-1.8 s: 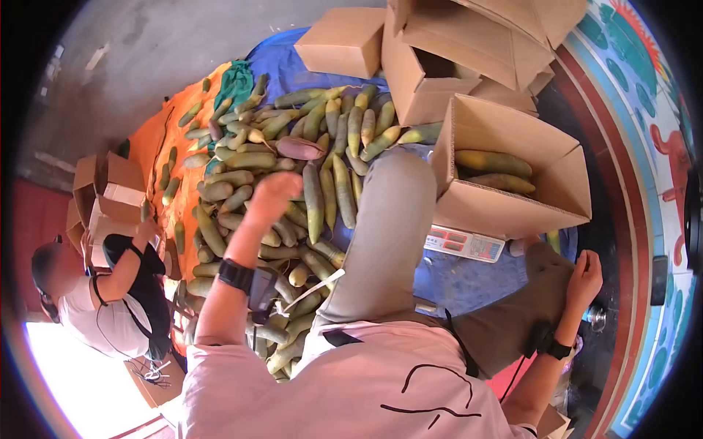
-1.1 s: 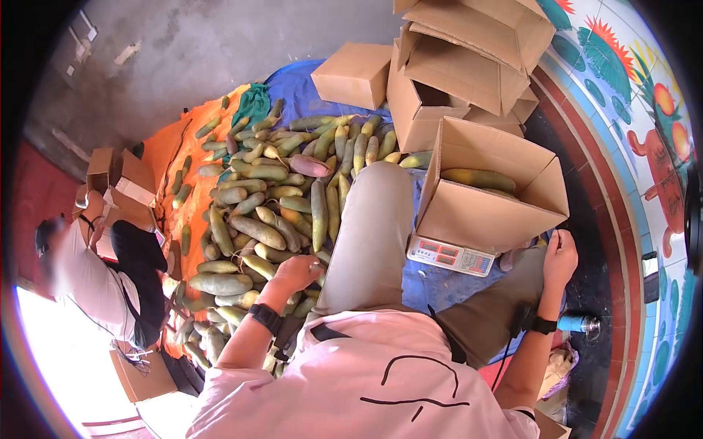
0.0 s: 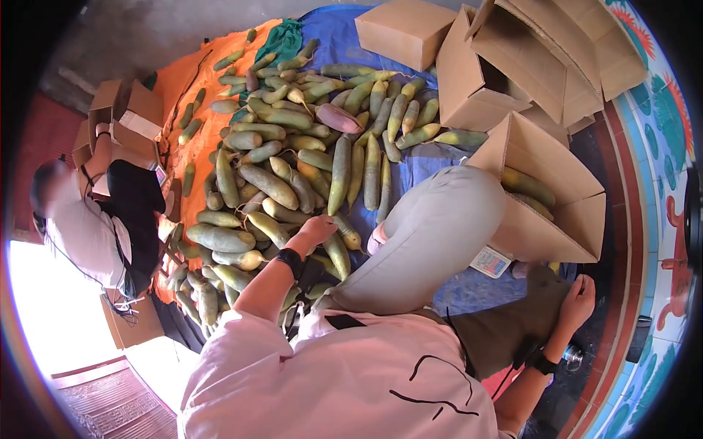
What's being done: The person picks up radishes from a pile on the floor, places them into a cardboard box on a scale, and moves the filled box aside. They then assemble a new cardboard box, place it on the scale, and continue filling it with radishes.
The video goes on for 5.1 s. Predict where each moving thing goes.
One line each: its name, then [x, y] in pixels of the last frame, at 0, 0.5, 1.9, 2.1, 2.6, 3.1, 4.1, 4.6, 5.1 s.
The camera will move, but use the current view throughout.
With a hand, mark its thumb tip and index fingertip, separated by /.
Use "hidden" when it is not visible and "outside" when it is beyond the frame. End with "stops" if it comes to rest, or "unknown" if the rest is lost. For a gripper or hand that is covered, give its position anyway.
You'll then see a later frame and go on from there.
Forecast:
long green radish with pale tip: [341, 172] [340, 170] [355, 128] [409, 88] [547, 182] [538, 193] stops
left hand: [336, 230]/[333, 224] [341, 210]/[327, 199] [334, 149]/[345, 159] [383, 120]/[397, 132] [558, 178]/[549, 179] [504, 149]/[507, 140] [491, 138]/[491, 142] [491, 135]/[488, 142] [503, 154]/[501, 161]
right hand: [582, 277]/[582, 277] [582, 292]/[582, 293] [583, 291]/[584, 294] [584, 292]/[585, 293] [586, 301]/[587, 302] [586, 300]/[587, 302] [586, 295]/[587, 296] [583, 316]/[585, 317] outside

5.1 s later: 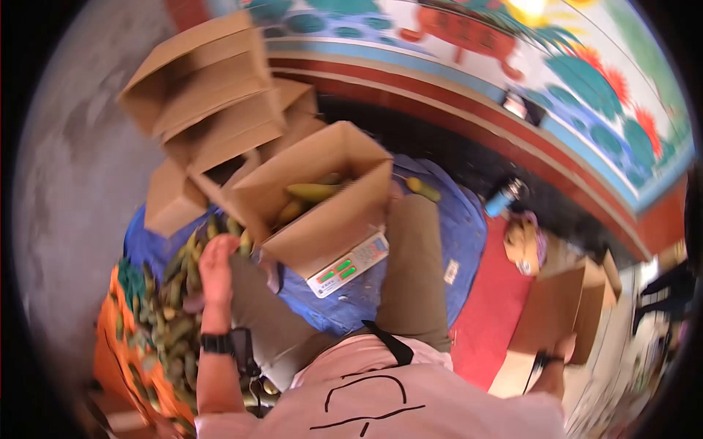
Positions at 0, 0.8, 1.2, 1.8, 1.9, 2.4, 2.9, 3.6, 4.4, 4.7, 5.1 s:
open brown cardboard box: [558, 313] [542, 290] [570, 230] [147, 131] [105, 204] [140, 263] [157, 253] [159, 252] [166, 246] stops
left hand: [223, 239]/[232, 239] [235, 242]/[241, 241] [233, 244]/[239, 245] [201, 312]/[158, 292] [199, 324]/[147, 315] [232, 308]/[178, 306] [192, 306]/[173, 303] [171, 275]/[167, 275] [196, 251]/[187, 239] [246, 227]/[239, 231] [255, 221]/[250, 233]
right hand: [561, 335]/[567, 335] [548, 306]/[552, 304] [572, 275]/[581, 273] [340, 184]/[361, 128] [183, 239]/[187, 196] [163, 295]/[167, 287] [189, 313]/[185, 301] [301, 282]/[297, 273] [400, 161]/[401, 163] [372, 147]/[380, 148] [374, 153]/[376, 153]

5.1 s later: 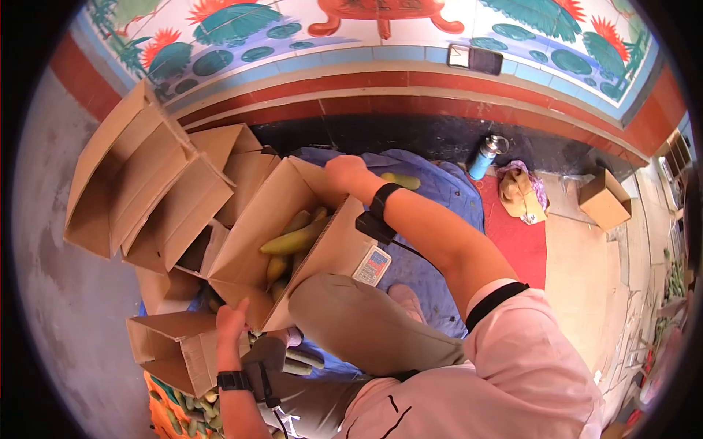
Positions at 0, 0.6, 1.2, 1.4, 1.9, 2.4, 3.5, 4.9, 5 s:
open cardboard box of radishes: [290, 241] [355, 219] [502, 257] [503, 276] [515, 272] [515, 272] [513, 274] [593, 292] [593, 292]
left hand: [243, 301]/[244, 314] [267, 246]/[268, 252] [434, 258]/[427, 262] [456, 252]/[445, 262] [265, 298]/[261, 307] [240, 343]/[240, 342] [245, 332]/[245, 332] [242, 334]/[240, 335] [241, 336]/[239, 337]
right hand: [332, 178]/[335, 176] [432, 184]/[439, 182] [559, 264]/[565, 267] [563, 276]/[567, 278] [506, 194]/[505, 188] [388, 203]/[387, 204] [428, 277]/[428, 272] [503, 240]/[504, 236] [471, 224]/[468, 218]

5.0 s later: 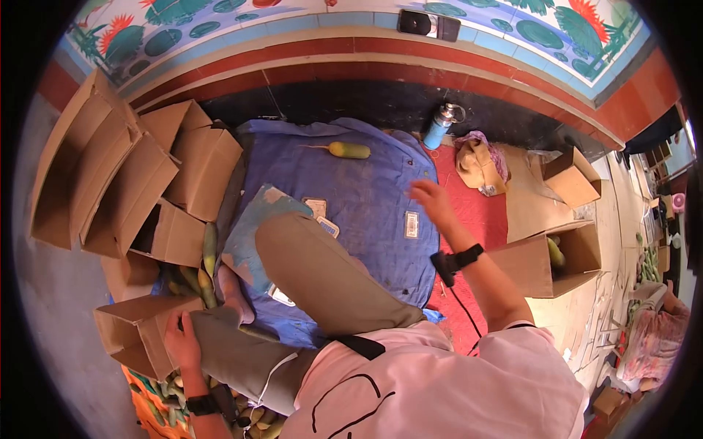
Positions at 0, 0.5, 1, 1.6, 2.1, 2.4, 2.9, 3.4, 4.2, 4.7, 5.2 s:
open brown cardboard box: [143, 335] [143, 335] [143, 335] [143, 335] [145, 338] [142, 336] [130, 320] [188, 277] [207, 261] [231, 235] [229, 227]
left hand: [183, 313]/[183, 315] [179, 329]/[180, 330] [175, 343]/[177, 343] [162, 358]/[154, 355] [161, 357]/[157, 359] [127, 356]/[129, 363] [95, 372]/[98, 370] [127, 330]/[133, 321] [199, 234]/[199, 227] [212, 300]/[203, 292] [217, 274]/[210, 274]
right hand: [417, 193]/[414, 187] outside unknown

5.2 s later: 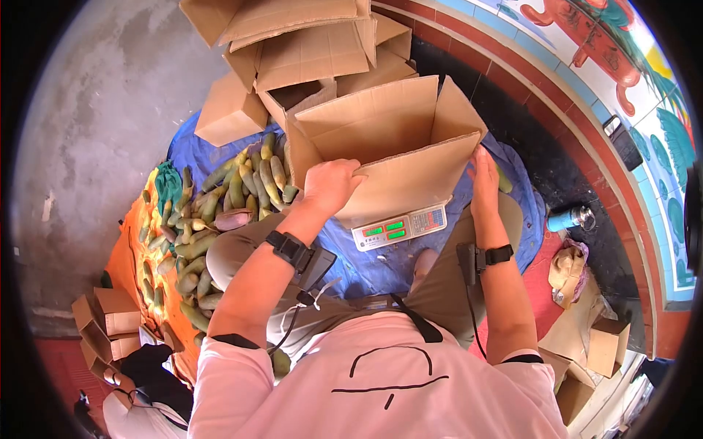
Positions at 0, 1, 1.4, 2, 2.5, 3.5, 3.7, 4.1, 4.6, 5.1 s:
open brown cardboard box: [384, 151] [392, 143] [388, 143] [388, 143] [388, 143] [388, 143] [388, 143] [390, 139] [395, 137] [390, 144]
curved green radish: hidden hidden [257, 333] [257, 333] [280, 338] [214, 230] [290, 219] [394, 151] [424, 139] hidden
left hand: [362, 180]/[352, 174] [228, 200]/[230, 192] [217, 291]/[215, 291] [238, 326]/[228, 323] [268, 334]/[260, 333] [182, 256]/[195, 254] [254, 222]/[256, 221] [310, 188]/[294, 164] [326, 194]/[323, 171] [333, 202]/[327, 170]
right hand: [483, 150]/[474, 145] [469, 147]/[487, 138] [484, 146]/[494, 135] [486, 148]/[495, 138] [488, 152]/[494, 142] [387, 188]/[383, 159] [356, 232]/[355, 189] [443, 159]/[449, 139] [428, 141]/[429, 127] [423, 139]/[429, 136]

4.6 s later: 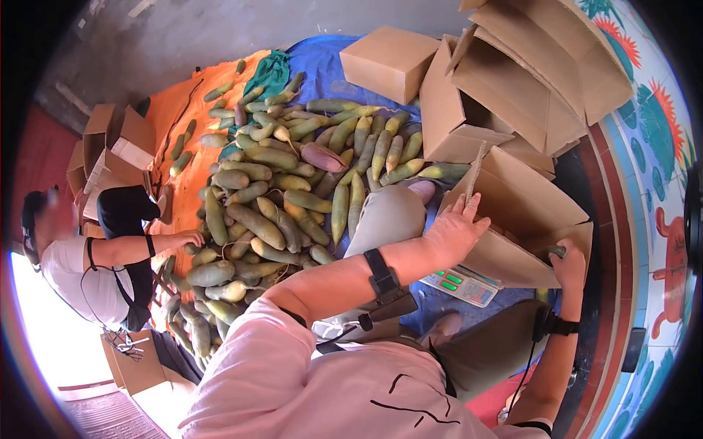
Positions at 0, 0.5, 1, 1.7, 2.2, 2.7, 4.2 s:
thick brownish-green radish: [256, 225] [256, 225] [256, 225] [256, 225] [250, 216] [238, 210] [351, 233]
left hand: [473, 238]/[484, 217] [471, 248]/[489, 220] [464, 220]/[478, 192] [279, 250]/[271, 229] [278, 240]/[280, 231] [240, 208]/[228, 200] [290, 199]/[317, 214]
right hand: [554, 256]/[561, 247] [547, 249]/[550, 249] [563, 295]/[573, 284] [561, 315]/[566, 309] [561, 316]/[563, 311] [561, 315]/[563, 310] [556, 311]/[560, 298]

